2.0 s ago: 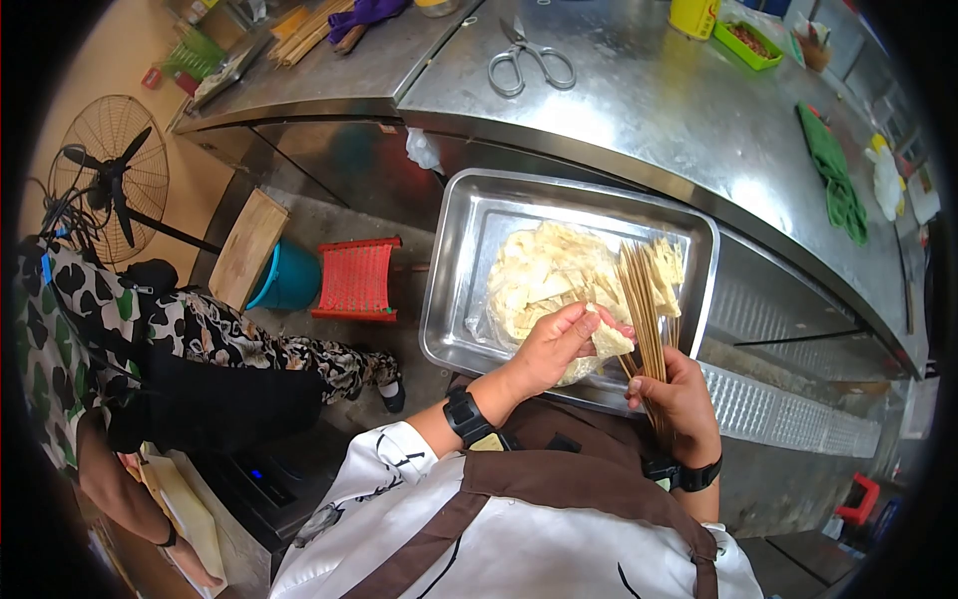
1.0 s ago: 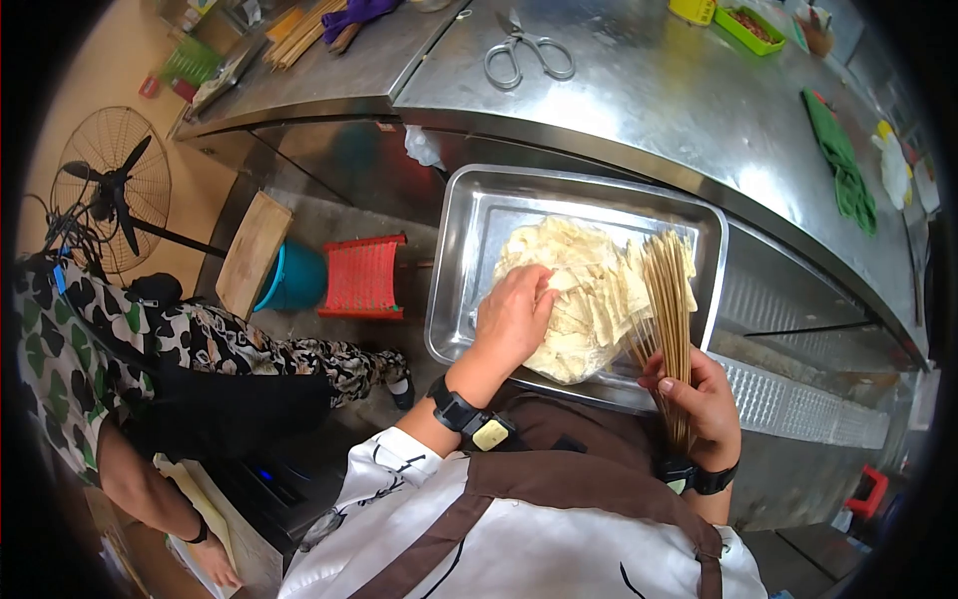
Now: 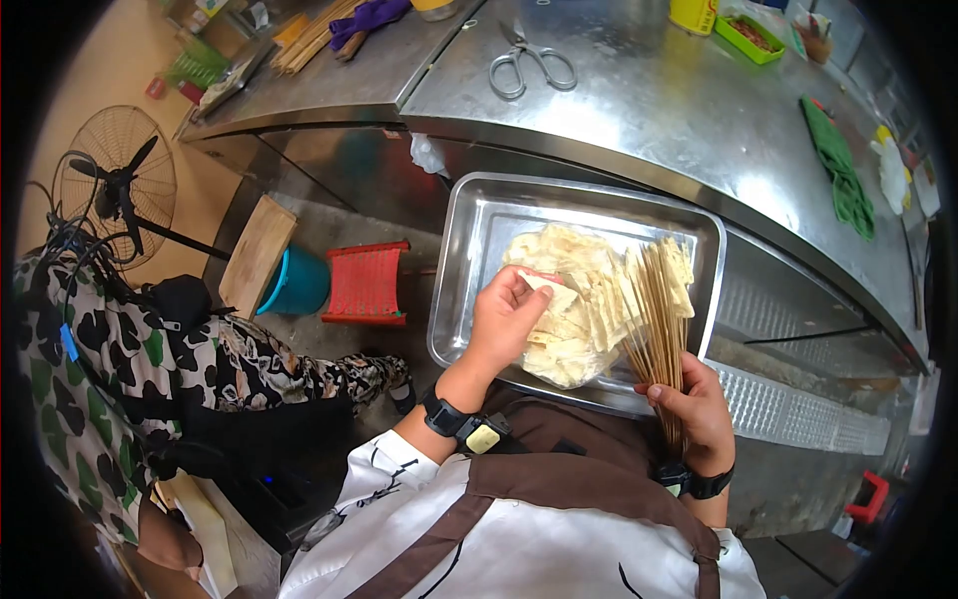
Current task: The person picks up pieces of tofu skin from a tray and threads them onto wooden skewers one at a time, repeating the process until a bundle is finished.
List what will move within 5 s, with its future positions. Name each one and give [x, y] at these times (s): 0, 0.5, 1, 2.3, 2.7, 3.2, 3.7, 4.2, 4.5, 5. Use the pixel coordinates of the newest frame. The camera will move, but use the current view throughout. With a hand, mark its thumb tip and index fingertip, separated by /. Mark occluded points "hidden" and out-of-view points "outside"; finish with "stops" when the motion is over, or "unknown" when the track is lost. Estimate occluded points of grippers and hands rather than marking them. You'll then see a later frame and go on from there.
bundle of wooden skewers: [662, 341] [651, 358] [645, 358] [646, 354] stops
pale tofu skin piece: [552, 294] [562, 297] [564, 304] [584, 322] [590, 328] [600, 336] [601, 334] [606, 347] stops
left hand: [548, 289]/[549, 280] [547, 283]/[552, 271] [550, 288]/[554, 272] [568, 302]/[580, 292] [578, 311]/[588, 307] [588, 321]/[597, 315] [582, 312]/[593, 306] [594, 326]/[604, 322] [595, 330]/[605, 323] [592, 325]/[600, 317]
right hand: [651, 387]/[651, 362] [631, 404]/[637, 388] [627, 403]/[631, 385] [630, 401]/[636, 385] [630, 399]/[636, 386] [632, 396]/[637, 383] [632, 395]/[637, 381] [631, 396]/[636, 381] [631, 396]/[638, 380] [645, 391]/[647, 380]

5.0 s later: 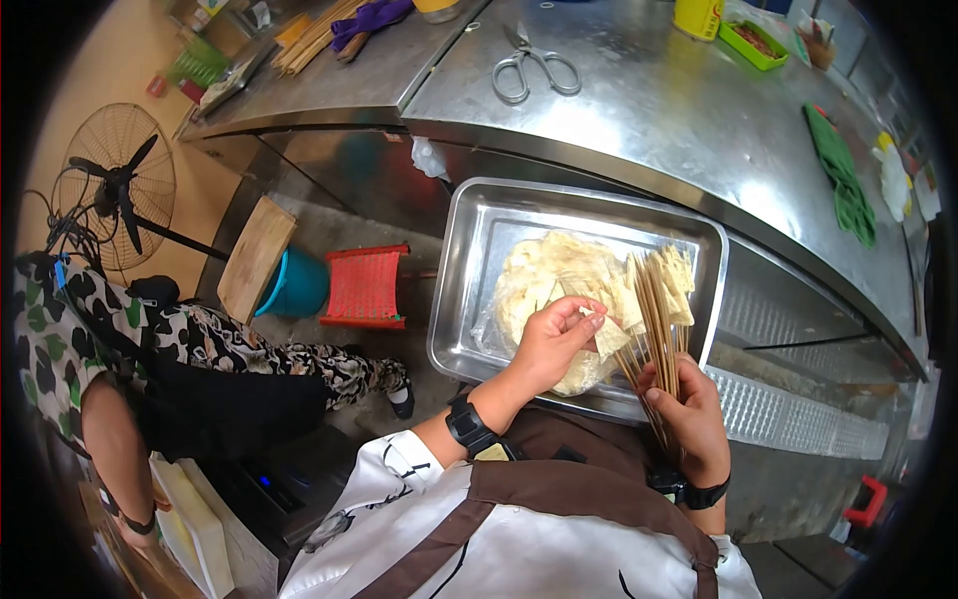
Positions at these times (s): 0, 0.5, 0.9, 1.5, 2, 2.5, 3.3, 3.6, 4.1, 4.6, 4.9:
bundle of wooden skewers: [659, 347] [663, 352] [660, 347] [654, 350] [652, 351] [653, 349] [649, 351] [647, 349] [637, 351] stops
pale tofu skin piece: hidden hidden hidden hidden hidden hidden [543, 297] [545, 297] [555, 287] [566, 293] [567, 292]
left hand: [597, 317]/[605, 310] [555, 304]/[553, 285] [568, 292]/[558, 262] [574, 281]/[567, 265] [549, 305]/[540, 263] [546, 301]/[540, 287] [527, 277]/[525, 265] [539, 280]/[540, 266] [546, 271]/[542, 250] [555, 275]/[547, 253] [555, 275]/[548, 251]
right hand: [652, 387]/[654, 376] [652, 403]/[648, 380] [649, 401]/[646, 378] [645, 404]/[643, 382] [644, 403]/[644, 381] [644, 402]/[644, 381] [638, 405]/[640, 385] [636, 404]/[638, 381] [629, 404]/[631, 384] unknown

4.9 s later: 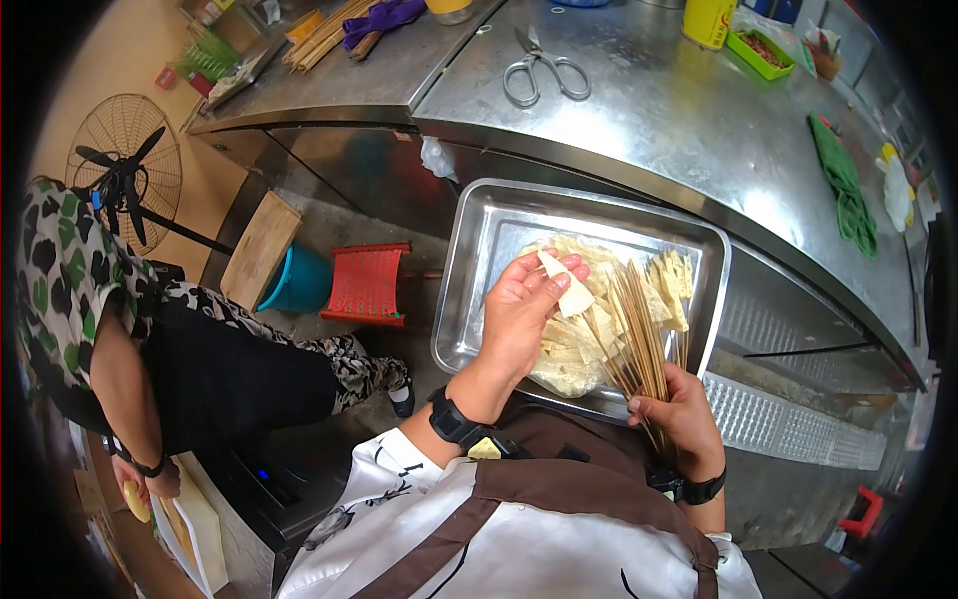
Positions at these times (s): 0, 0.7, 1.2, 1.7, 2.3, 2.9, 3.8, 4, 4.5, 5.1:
bundle of wooden skewers: [641, 352] [649, 352] [650, 352] [651, 352] [653, 350] [661, 355] [669, 354] [673, 353] [662, 354] [661, 350]
pale tofu skin piece: [572, 294] [590, 308] [590, 310] [602, 319] [613, 333] [606, 340] [603, 341] [607, 341] hidden hidden
left hand: [561, 276]/[555, 253] [583, 295]/[584, 277] [569, 283]/[587, 281] [586, 293]/[602, 294] [601, 311]/[613, 312] [594, 305]/[596, 288] [544, 355]/[549, 342] [545, 348]/[546, 337] [567, 291]/[575, 276] [576, 296]/[581, 274]

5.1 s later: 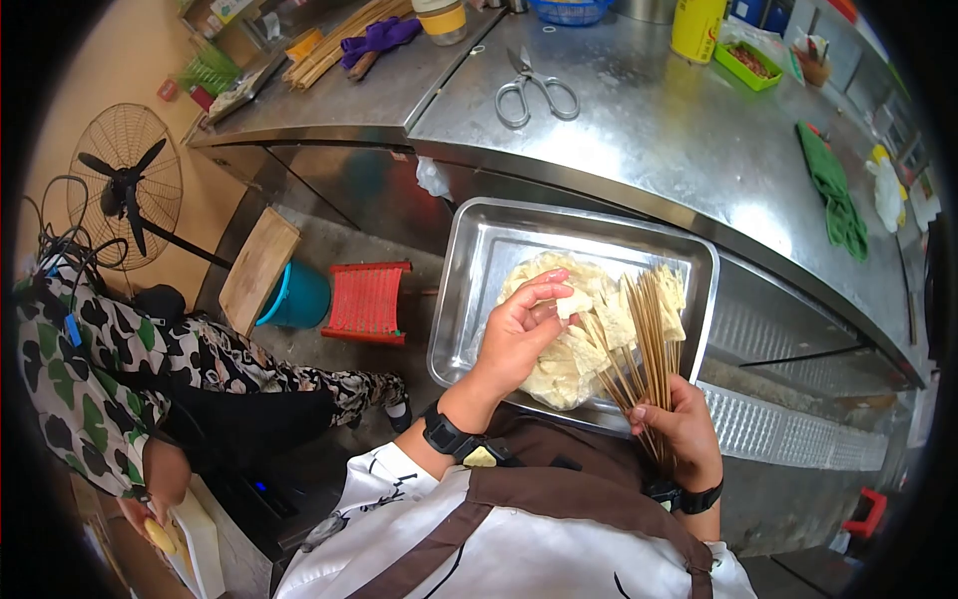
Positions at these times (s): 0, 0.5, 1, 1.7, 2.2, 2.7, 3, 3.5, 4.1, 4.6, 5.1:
pale tofu skin piece: [573, 304] [567, 300] [564, 304] [582, 314] [587, 322] [593, 336] [595, 340] [596, 337] [599, 346] [606, 350] [597, 342]
left hand: [564, 311]/[569, 290] [561, 299]/[555, 267] [549, 293]/[551, 278] [575, 312]/[574, 284] [572, 306]/[579, 289] [584, 324]/[589, 310] [587, 328]/[592, 318] [579, 316]/[586, 308] [584, 331]/[591, 324] [594, 333]/[600, 326] [550, 318]/[549, 313]

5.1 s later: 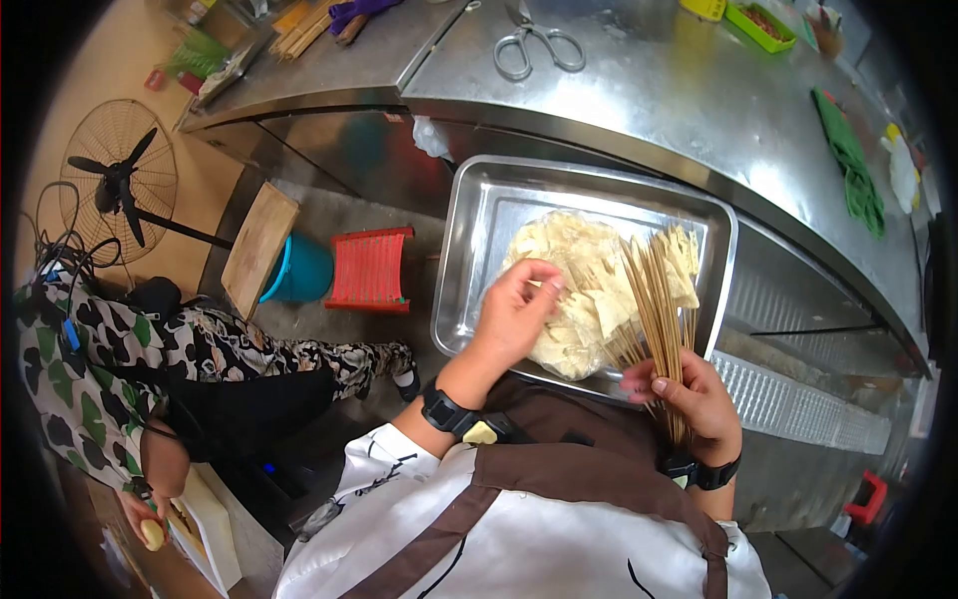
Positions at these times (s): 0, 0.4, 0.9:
pale tofu skin piece: [611, 310] [595, 322] [595, 324]
left hand: [559, 283]/[559, 277] [552, 325]/[556, 306] [565, 326]/[561, 313]

